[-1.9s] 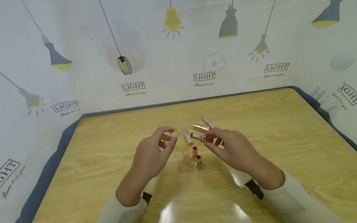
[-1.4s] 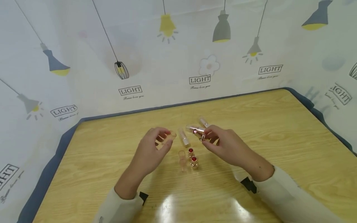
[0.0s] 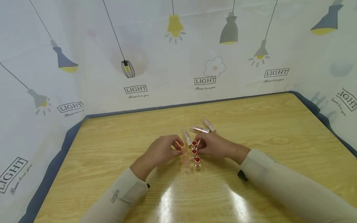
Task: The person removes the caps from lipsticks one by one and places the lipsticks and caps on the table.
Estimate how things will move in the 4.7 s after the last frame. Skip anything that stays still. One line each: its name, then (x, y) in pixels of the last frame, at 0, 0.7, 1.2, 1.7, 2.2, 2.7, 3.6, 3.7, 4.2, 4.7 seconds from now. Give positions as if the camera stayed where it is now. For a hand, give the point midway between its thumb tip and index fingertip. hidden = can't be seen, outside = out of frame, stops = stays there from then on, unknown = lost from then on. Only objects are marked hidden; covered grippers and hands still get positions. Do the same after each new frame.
red lipstick in gold tube: (188, 140) (188, 140) (189, 139) (189, 139) (188, 139) (182, 137) (167, 141) (170, 144) (190, 162) (197, 168)
clear pink lipstick cap: (186, 134) (186, 134) (186, 134) (186, 135) (183, 135) (176, 136) (159, 142) (162, 146) (181, 162) (187, 168)
left hand: (184, 148) (184, 147) (184, 134) (186, 135) (185, 134) (179, 137) (162, 143) (165, 146) (182, 161) (189, 166)
right hand: (196, 149) (197, 148) (207, 151) (208, 153) (209, 153) (210, 150) (207, 153) (205, 155) (196, 158) (197, 167)

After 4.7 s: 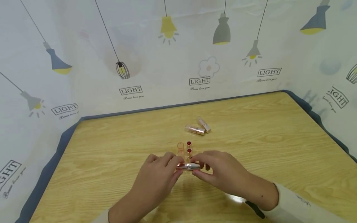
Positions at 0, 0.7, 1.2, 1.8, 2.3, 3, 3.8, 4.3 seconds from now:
red lipstick in gold tube: (190, 167) (190, 174) (193, 175) (202, 172) (204, 172) (201, 164) (195, 173) (194, 174)
clear pink lipstick cap: (181, 167) (181, 175) (184, 177) (176, 177) (176, 176) (179, 174) stops
left hand: (183, 165) (183, 172) (184, 177) (178, 174) (179, 173) stops
right hand: (191, 166) (192, 172) (194, 175) (204, 174) (206, 172) (201, 166) (196, 174) (197, 176)

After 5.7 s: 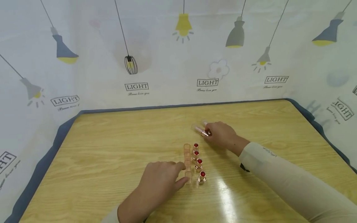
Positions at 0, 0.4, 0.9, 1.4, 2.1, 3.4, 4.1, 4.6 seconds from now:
red lipstick in gold tube: (203, 132) (204, 133) (204, 133) (201, 146) (197, 158) (200, 157) (202, 153) (207, 147)
clear pink lipstick cap: (197, 129) (198, 130) (196, 130) (191, 144) (187, 157) (186, 157) (182, 155) (174, 147)
left hand: (187, 172) (190, 169) (189, 159) (188, 147) (191, 156) (189, 157) (187, 154) (178, 146)
right hand: (205, 135) (206, 135) (205, 136) (203, 148) (200, 158) (203, 157) (206, 153) (210, 147)

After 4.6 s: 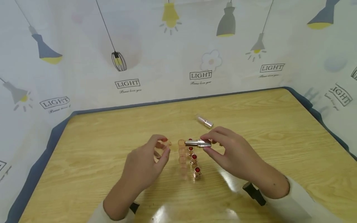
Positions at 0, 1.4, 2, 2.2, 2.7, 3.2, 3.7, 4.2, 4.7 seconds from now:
red lipstick in gold tube: (199, 143) (204, 132) (205, 134) (205, 134) (207, 133) (199, 131) (192, 136) (190, 137) (189, 137)
clear pink lipstick cap: (165, 145) (174, 133) (179, 137) stops
left hand: (170, 143) (178, 134) (180, 138) (181, 138) (175, 137) (178, 132) (186, 133) (182, 136) (180, 135)
right hand: (202, 143) (205, 136) (204, 137) (205, 136) (204, 137) (197, 133) (194, 139) (192, 139) (193, 136)

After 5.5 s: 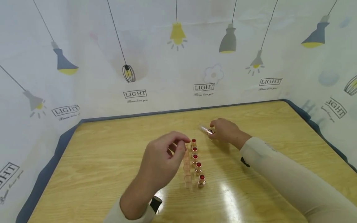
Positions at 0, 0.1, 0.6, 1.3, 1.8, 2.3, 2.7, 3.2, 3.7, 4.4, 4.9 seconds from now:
red lipstick in gold tube: (208, 131) (208, 131) (208, 131) (206, 131) (201, 140) (199, 151) (201, 152) (201, 152) (201, 152) (203, 151) (204, 151)
clear pink lipstick cap: (203, 128) (203, 128) (203, 128) (199, 129) (193, 137) (191, 149) (193, 150) (193, 151) (191, 151) (189, 149) (188, 150)
left hand: (186, 141) (186, 141) (183, 140) (186, 141) (191, 138) (195, 146) (196, 149) stops
right hand: (209, 131) (209, 132) (207, 132) (205, 133) (199, 141) (198, 152) (200, 153) (201, 153) (202, 153) (203, 152) (204, 151)

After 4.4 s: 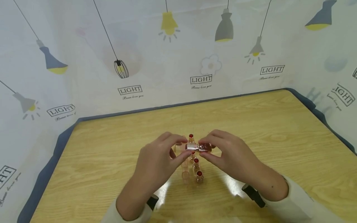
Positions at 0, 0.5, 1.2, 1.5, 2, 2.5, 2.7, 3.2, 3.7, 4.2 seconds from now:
red lipstick in gold tube: (199, 147) (200, 147) (204, 143) (204, 142) (206, 138) (206, 132) (203, 131) (200, 128) (195, 128) (193, 131)
clear pink lipstick cap: (183, 147) (183, 147) (178, 145) (175, 142) (171, 135) (167, 128) (165, 126) (171, 129) (177, 131) (180, 132)
left hand: (190, 146) (190, 146) (184, 142) (180, 140) (174, 137) (170, 129) (168, 127) (173, 130) (179, 133) (180, 133)
right hand: (199, 149) (200, 148) (203, 144) (204, 143) (206, 140) (205, 136) (203, 135) (199, 132) (195, 131) (194, 133)

